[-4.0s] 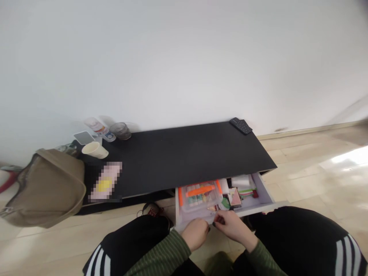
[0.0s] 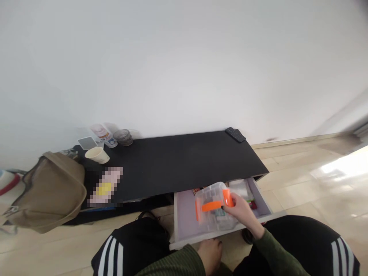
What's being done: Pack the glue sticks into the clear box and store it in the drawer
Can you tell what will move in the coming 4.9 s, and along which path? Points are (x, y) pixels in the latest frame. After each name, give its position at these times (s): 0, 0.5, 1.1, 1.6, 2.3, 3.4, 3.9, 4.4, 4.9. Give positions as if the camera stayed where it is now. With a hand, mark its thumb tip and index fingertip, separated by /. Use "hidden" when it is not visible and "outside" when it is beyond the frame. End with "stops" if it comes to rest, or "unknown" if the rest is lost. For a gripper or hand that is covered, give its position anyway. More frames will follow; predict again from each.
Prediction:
white drawer: (221, 211) (209, 201) (209, 191) stops
clear box with orange latches: (214, 210) (216, 180) (201, 157) (200, 155) (198, 156) (181, 157) (183, 157) (184, 159) (180, 156)
clear lid with orange handle: (213, 205) (214, 173) (201, 151) (200, 152) (197, 153) (218, 143) stops
green glue stick: hidden hidden hidden hidden hidden (189, 158) (185, 159) (185, 163) (191, 165)
yellow glue stick: hidden hidden hidden hidden hidden (195, 155) (191, 157) (196, 162) (184, 158)
left hand: (220, 263)/(220, 252) (215, 217)/(214, 208) (173, 155)/(174, 161) (182, 148)/(182, 154) (175, 152)/(177, 158) (156, 157)/(159, 158) (160, 161)/(163, 163) (162, 164)/(164, 168) (187, 170)/(184, 164)
right hand: (223, 207)/(229, 205) (238, 168)/(236, 165) (218, 150)/(219, 151) (220, 146)/(224, 155) (215, 146)/(212, 144) (224, 150)/(219, 152) (226, 152)/(220, 150) (185, 162)/(190, 159) (180, 162)/(183, 156)

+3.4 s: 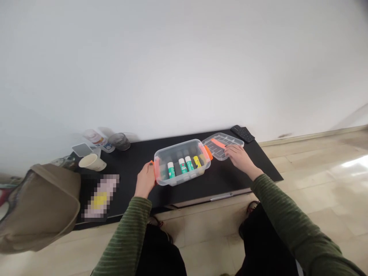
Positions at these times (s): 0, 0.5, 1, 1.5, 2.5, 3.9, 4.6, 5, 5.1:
clear box with orange latches: (181, 163) (182, 164) (183, 166) (178, 165) (175, 160) stops
green glue stick: (189, 164) (185, 166) (185, 171) (192, 174) (208, 181) (217, 160) (213, 159) (209, 158) (208, 159)
green glue stick: (183, 166) (178, 170) (180, 175) (177, 173) (172, 169) stops
green glue stick: (171, 170) (170, 173) (172, 180) (170, 177) (166, 172) stops
yellow glue stick: (197, 161) (192, 164) (198, 168) (184, 164) (202, 174) (220, 158) (216, 156) (212, 155) (212, 155)
small yellow cap: hidden hidden hidden hidden (200, 174) (211, 163) (203, 158) stops
left hand: (152, 165)/(156, 166) (156, 170)/(160, 171) (159, 173)/(162, 178) (185, 182)/(182, 174) (202, 179)/(201, 168) (210, 168)/(210, 160) (206, 180)/(211, 175) (181, 176)/(182, 171) (181, 178)/(183, 172)
right hand: (230, 155)/(224, 157) (232, 156)/(225, 154) (186, 169)/(190, 165) (180, 169)/(183, 161) (206, 178)/(202, 172) (218, 164)/(222, 159) (208, 167)/(216, 156) (210, 161)/(214, 152) (211, 159)/(214, 150)

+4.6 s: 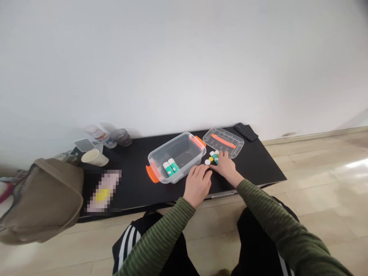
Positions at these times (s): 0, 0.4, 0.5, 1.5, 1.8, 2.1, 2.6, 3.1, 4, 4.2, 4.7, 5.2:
clear box with orange latches: (177, 157) (176, 157) (177, 157) (178, 163) (173, 164) stops
green glue stick: (174, 166) (172, 165) (171, 166) (176, 150) (178, 145) (203, 170) (208, 170) (217, 174) (229, 169) (228, 169) (223, 169) (219, 164)
green glue stick: (168, 169) (166, 168) (165, 169) (175, 157) (178, 153) (202, 180) (209, 179) (219, 181) (224, 157) (223, 157) (220, 154) (219, 153)
left hand: (208, 178)/(213, 173) (182, 174)/(184, 168) (182, 175)/(185, 169) (186, 185)/(190, 188) (178, 179)/(185, 173) (186, 176)/(188, 165) (205, 170)/(203, 167) (214, 172)/(210, 169) (211, 175)/(207, 170) (209, 174)/(206, 169) stops
right hand: (210, 165)/(219, 154) (212, 158)/(216, 150) (213, 157)/(217, 148) (182, 177)/(181, 171) (179, 155)/(178, 143) (200, 175)/(197, 161) (207, 179)/(205, 158) (216, 183)/(212, 162) (220, 168)/(223, 159) (218, 168)/(221, 160) (214, 164)/(218, 158) (213, 164)/(219, 156)

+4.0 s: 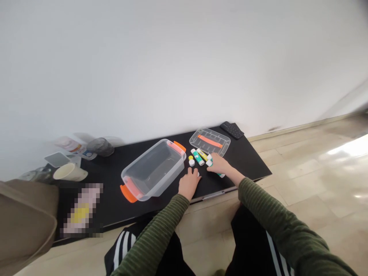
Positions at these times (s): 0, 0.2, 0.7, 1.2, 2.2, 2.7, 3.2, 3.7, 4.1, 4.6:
green glue stick: (198, 157) (198, 157) (198, 157) (198, 157) (191, 156) stops
green glue stick: (216, 169) (215, 170) (210, 170) (205, 166) (201, 165) (201, 164) (201, 166) (200, 168) (200, 168) (201, 165)
left hand: (199, 177)/(195, 173) (197, 176)/(193, 172) (194, 175)/(192, 171) (195, 174)/(191, 170) (195, 175)/(193, 165) (195, 177)/(194, 164) (194, 177)/(192, 167) (194, 183)/(191, 211) (171, 166)/(180, 188) (192, 178)/(190, 174)
right hand: (208, 169)/(210, 160) (206, 169)/(209, 160) (202, 166)/(206, 159) (201, 166)/(206, 157) (206, 172)/(207, 161) (205, 169)/(204, 163) (207, 170)/(206, 166) (210, 212)/(212, 211) (208, 157)/(212, 181) (205, 169)/(206, 164)

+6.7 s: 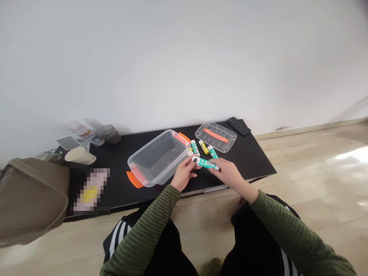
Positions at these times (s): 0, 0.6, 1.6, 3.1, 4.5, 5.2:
green glue stick: (207, 164) (205, 166) (204, 156) (199, 156) stops
green glue stick: (213, 153) (213, 153) (213, 153) (205, 161) (204, 164) (213, 154)
small white cap: hidden hidden (198, 165) (194, 157) (197, 161) (209, 148)
small white cap: (195, 159) (197, 157) (201, 152) stops
left hand: (198, 160)/(198, 155) (201, 159)/(202, 155) (199, 168)/(198, 165) (192, 158)/(194, 159) (200, 162)/(200, 159) (194, 156)/(195, 156)
right hand: (211, 169)/(208, 162) (204, 168)/(208, 174) (204, 163)/(207, 161) (209, 167)/(208, 161) (209, 169)/(206, 167) (215, 159)/(216, 158)

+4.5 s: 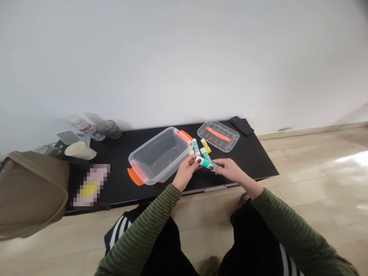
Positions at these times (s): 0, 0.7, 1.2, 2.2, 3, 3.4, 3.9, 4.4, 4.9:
green glue stick: (195, 146) (195, 146) (195, 146) (192, 147) (201, 157) (203, 161) (204, 161) (203, 164) (199, 159)
green glue stick: (208, 164) (216, 153) stops
small white cap: (191, 153) (191, 153) (191, 155) (189, 161) (189, 156) (191, 158) (193, 159) (194, 159) (198, 151)
small white cap: (199, 159) (211, 147) stops
left hand: (202, 161)/(202, 158) (196, 155)/(197, 155) (194, 158)/(198, 150) (188, 164)/(190, 162) (187, 154)/(192, 157) (191, 155)/(191, 160) (193, 156)/(194, 159) (195, 159)/(198, 159) (193, 151)/(195, 147)
right hand: (211, 169)/(208, 166) (217, 158)/(218, 158) (217, 157)/(220, 156) (193, 150)/(197, 147) (203, 162)/(202, 159) (210, 165)/(204, 157) (209, 166)/(203, 158) (208, 165)/(207, 168) (200, 164)/(205, 167)

